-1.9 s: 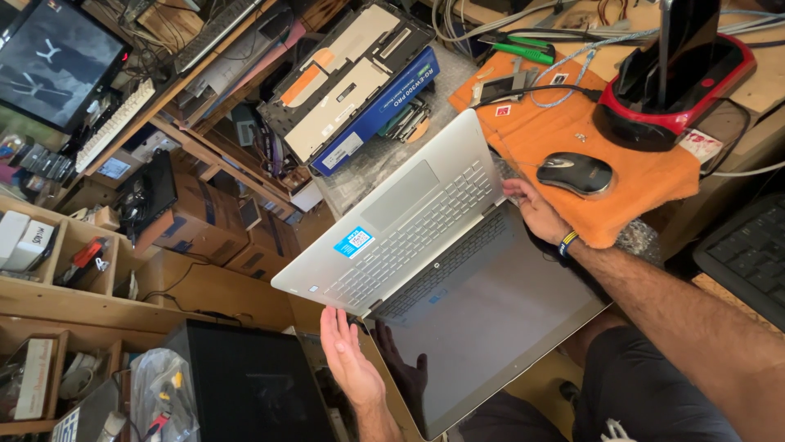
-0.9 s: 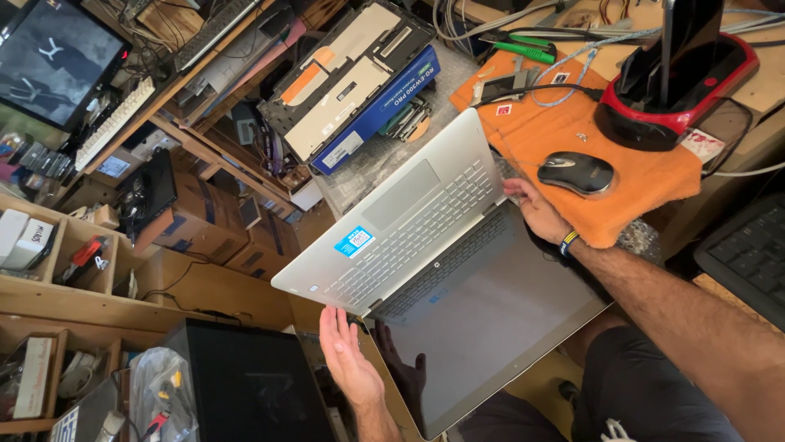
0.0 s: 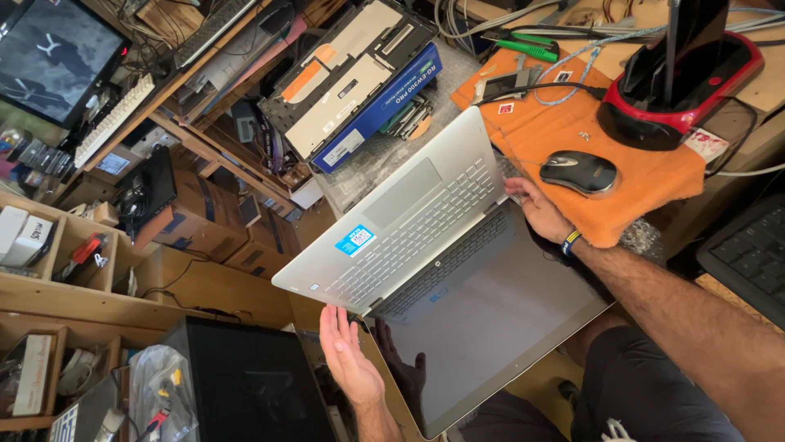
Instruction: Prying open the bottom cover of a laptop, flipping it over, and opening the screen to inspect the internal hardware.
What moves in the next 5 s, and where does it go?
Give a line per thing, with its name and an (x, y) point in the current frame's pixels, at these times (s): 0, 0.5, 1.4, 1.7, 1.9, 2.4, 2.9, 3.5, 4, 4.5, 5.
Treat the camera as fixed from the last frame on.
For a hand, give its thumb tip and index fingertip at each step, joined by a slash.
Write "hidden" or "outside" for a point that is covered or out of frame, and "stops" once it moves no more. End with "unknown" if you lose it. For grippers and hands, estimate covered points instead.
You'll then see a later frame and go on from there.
left hand: (336, 342)/(325, 312) (336, 342)/(324, 312) (337, 344)/(326, 315) (334, 339)/(322, 315) (334, 340)/(322, 314) (333, 339)/(322, 313) (328, 335)/(318, 310) (328, 336)/(317, 311) (290, 336)/(275, 308) (269, 320)/(256, 291) (255, 333)/(258, 287)
right hand: (526, 201)/(505, 184) (526, 201)/(505, 184) (527, 197)/(507, 182) (527, 196)/(508, 179) (528, 195)/(509, 180) (527, 195)/(508, 179) (526, 194)/(509, 181) (520, 198)/(504, 184) (506, 240)/(513, 200) (491, 151)/(494, 111) (475, 127)/(472, 105)

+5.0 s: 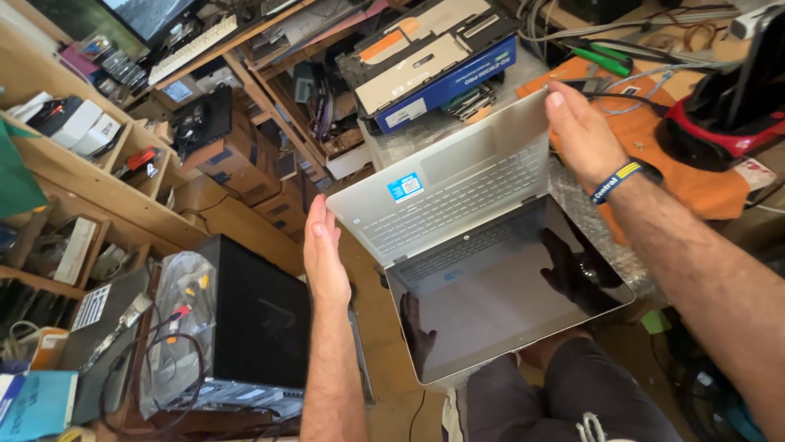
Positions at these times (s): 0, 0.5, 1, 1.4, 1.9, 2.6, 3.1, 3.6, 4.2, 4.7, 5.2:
silver HP laptop: (466, 236) (464, 240) (466, 239) (467, 243) (497, 264) (501, 283) (502, 286) (510, 283) (525, 284) (525, 285) (500, 291)
left hand: (315, 227)/(316, 201) (316, 238)/(315, 207) (318, 239)/(317, 207) (322, 270)/(322, 232) (360, 340)/(359, 301) (402, 395)/(400, 360) (419, 396)/(410, 362) (433, 395)/(419, 363) (431, 392)/(413, 356) (432, 396)/(415, 359) (435, 402)/(416, 364)
right hand: (555, 96)/(550, 83) (557, 104)/(554, 86) (554, 105)/(550, 91) (565, 127)/(565, 109) (578, 223)/(616, 177) (619, 295)/(633, 263) (610, 308)/(629, 275) (617, 318)/(631, 282) (625, 314)/(638, 278) (622, 308)/(630, 279) (584, 234)/(591, 212)

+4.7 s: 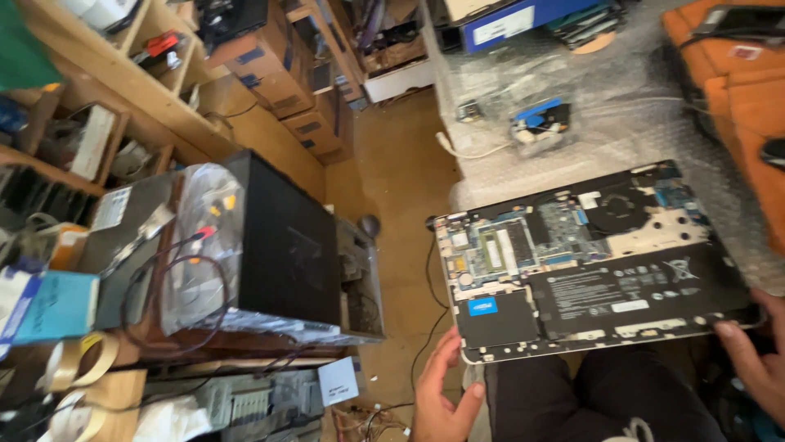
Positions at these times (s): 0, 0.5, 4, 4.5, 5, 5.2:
silver HP laptop: (586, 266) (564, 266) (563, 266) (564, 268) stops
right hand: (720, 323)/(739, 291) (708, 230)/(718, 202) (690, 173)/(670, 156) (698, 169)/(684, 153) (696, 179)/(687, 153) (697, 180)/(689, 153)

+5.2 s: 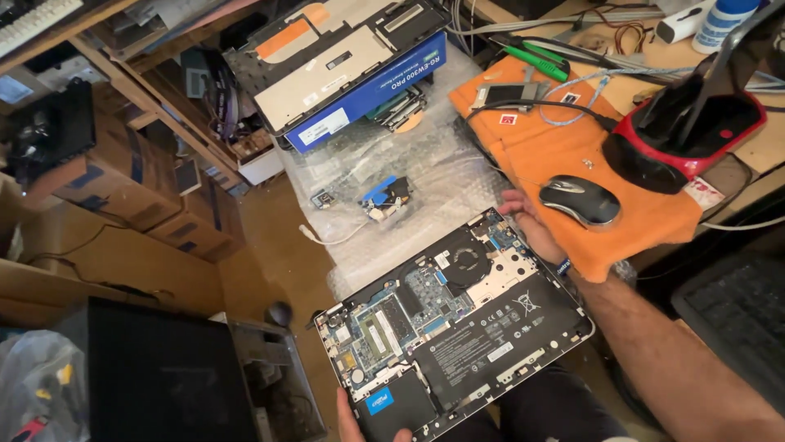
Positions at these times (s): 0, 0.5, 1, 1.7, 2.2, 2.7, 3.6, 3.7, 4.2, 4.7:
left hand: (406, 416)/(336, 390) (393, 415)/(334, 388) (404, 423)/(335, 386) (390, 423)/(337, 387) stops

